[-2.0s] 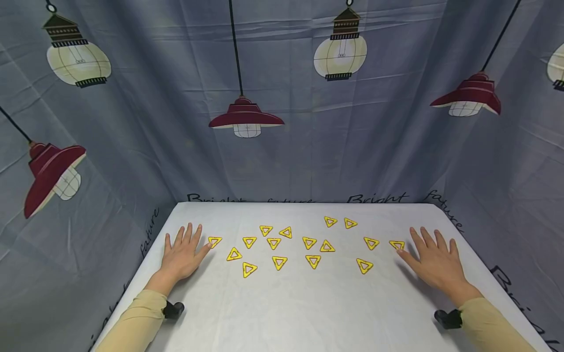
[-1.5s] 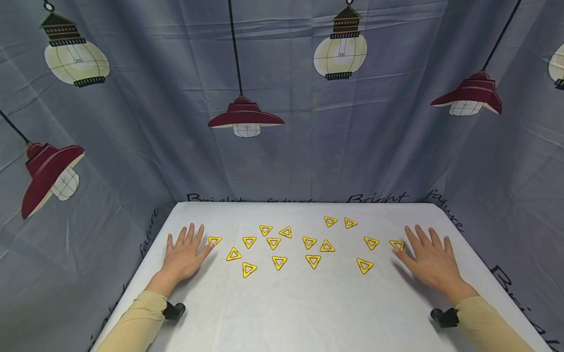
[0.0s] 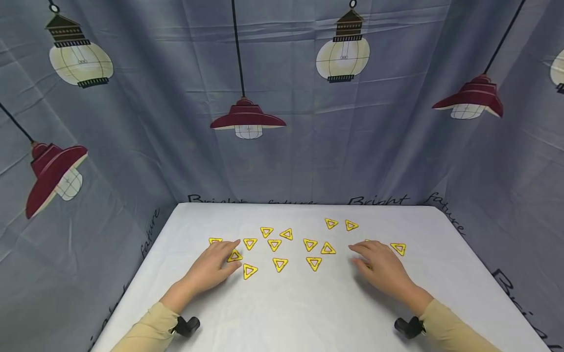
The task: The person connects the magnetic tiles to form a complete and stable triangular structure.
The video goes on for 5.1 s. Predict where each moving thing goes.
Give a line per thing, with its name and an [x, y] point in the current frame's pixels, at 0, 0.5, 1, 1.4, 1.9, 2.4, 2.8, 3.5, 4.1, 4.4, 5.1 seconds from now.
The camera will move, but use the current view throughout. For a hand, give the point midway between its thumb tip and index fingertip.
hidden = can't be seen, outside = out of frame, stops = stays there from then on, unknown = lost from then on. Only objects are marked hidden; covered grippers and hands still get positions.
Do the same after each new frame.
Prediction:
yellow and red triangular magnetic tile: [249, 271] [249, 271] [249, 271] [253, 274] [262, 285] [269, 292] [271, 291] [271, 291] [271, 291] [271, 288] [282, 288]
yellow and red triangular magnetic tile: [314, 263] [314, 263] [314, 263] [312, 263] [314, 268] [316, 287] [312, 293] [312, 293] [312, 293] [312, 293] [299, 291]
left hand: [245, 253] [254, 271] [256, 272] [257, 275] [268, 284] [278, 292] [282, 294] [280, 295] [281, 296] [280, 293] [291, 293]
right hand: [357, 254] [336, 270] [321, 265] [319, 267] [319, 271] [317, 290] [312, 297] [313, 298] [313, 297] [314, 296] [300, 296]

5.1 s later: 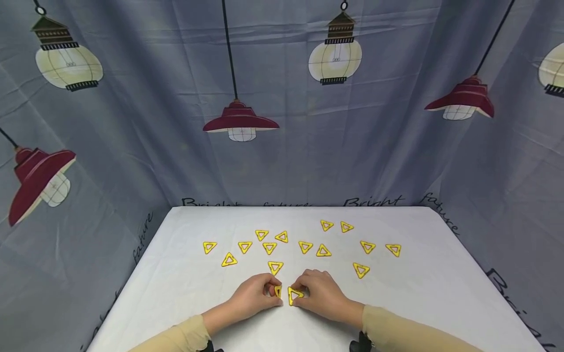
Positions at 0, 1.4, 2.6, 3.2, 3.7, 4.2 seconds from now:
yellow and red triangular magnetic tile: [360, 270] [360, 270] [360, 270] [360, 270] [358, 271] [342, 272]
right hand: [296, 300] [293, 299] [336, 274] [377, 274] [367, 275] [350, 276]

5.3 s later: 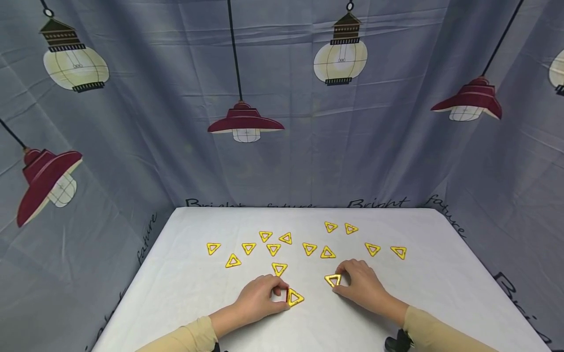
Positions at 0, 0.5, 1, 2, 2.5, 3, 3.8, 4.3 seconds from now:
yellow and red triangular magnetic tile: [333, 280] [332, 279] [329, 280] [312, 282] [301, 289] stops
right hand: [340, 284] [338, 283] [330, 284] [315, 285] [305, 292] [305, 293] [308, 299] [310, 297]

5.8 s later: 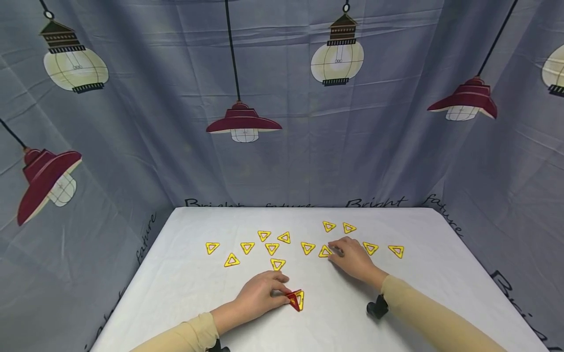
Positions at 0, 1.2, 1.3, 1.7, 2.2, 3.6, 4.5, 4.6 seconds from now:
yellow and red triangular magnetic tile: [325, 252] [323, 256] [323, 257] [325, 258] [324, 263] [321, 271] [314, 288] [312, 291]
right hand: [334, 252] [330, 256] [330, 257] [327, 261] [325, 268] [326, 275] [317, 292] [316, 294]

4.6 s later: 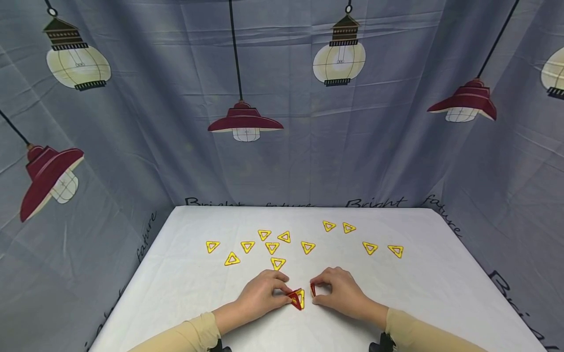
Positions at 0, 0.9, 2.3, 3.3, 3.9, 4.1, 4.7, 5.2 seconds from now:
yellow and red triangular magnetic tile: [295, 300] [295, 300] [294, 298] [332, 269] [343, 254] stops
yellow and red triangular magnetic tile: [300, 298] [298, 299] [298, 298] [334, 271] [345, 255] stops
yellow and red triangular magnetic tile: [297, 293] [297, 293] [297, 292] [334, 267] [345, 251] stops
yellow and red triangular magnetic tile: [313, 289] [302, 297] [301, 297] [336, 269] [347, 253] stops
left hand: [297, 298] [297, 299] [297, 298] [332, 273] [344, 257] [344, 256] [336, 276] [284, 275]
right hand: [316, 293] [307, 299] [306, 302] [346, 275] [356, 260] [356, 259] [362, 267] [352, 267]

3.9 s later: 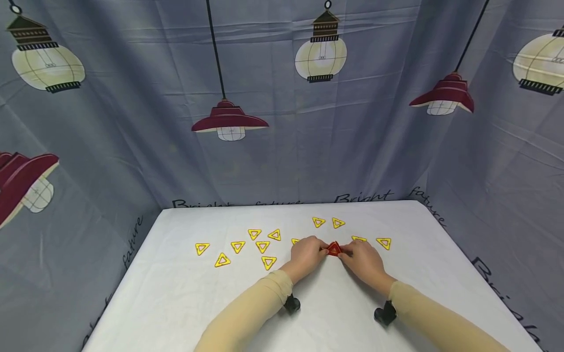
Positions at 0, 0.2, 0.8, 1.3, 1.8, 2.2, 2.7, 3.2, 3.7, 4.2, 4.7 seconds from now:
yellow and red triangular magnetic tile: [222, 260] [222, 260] [222, 260] [222, 260] [222, 260] [222, 260] [224, 260] [231, 265] [264, 279] [281, 289] [280, 288]
yellow and red triangular magnetic tile: [269, 262] [269, 262] [269, 262] [269, 262] [269, 262] [269, 262] [267, 261] [276, 263] [299, 273] [307, 276] [309, 278]
left hand: [334, 252] [334, 251] [326, 271] [274, 273] [232, 270] [230, 272] [233, 275] [240, 280] [269, 294] [287, 297] [291, 291]
right hand: [346, 254] [346, 254] [352, 261] [341, 262] [296, 279] [276, 284] [270, 280] [279, 283] [301, 294] [311, 294] [312, 279]

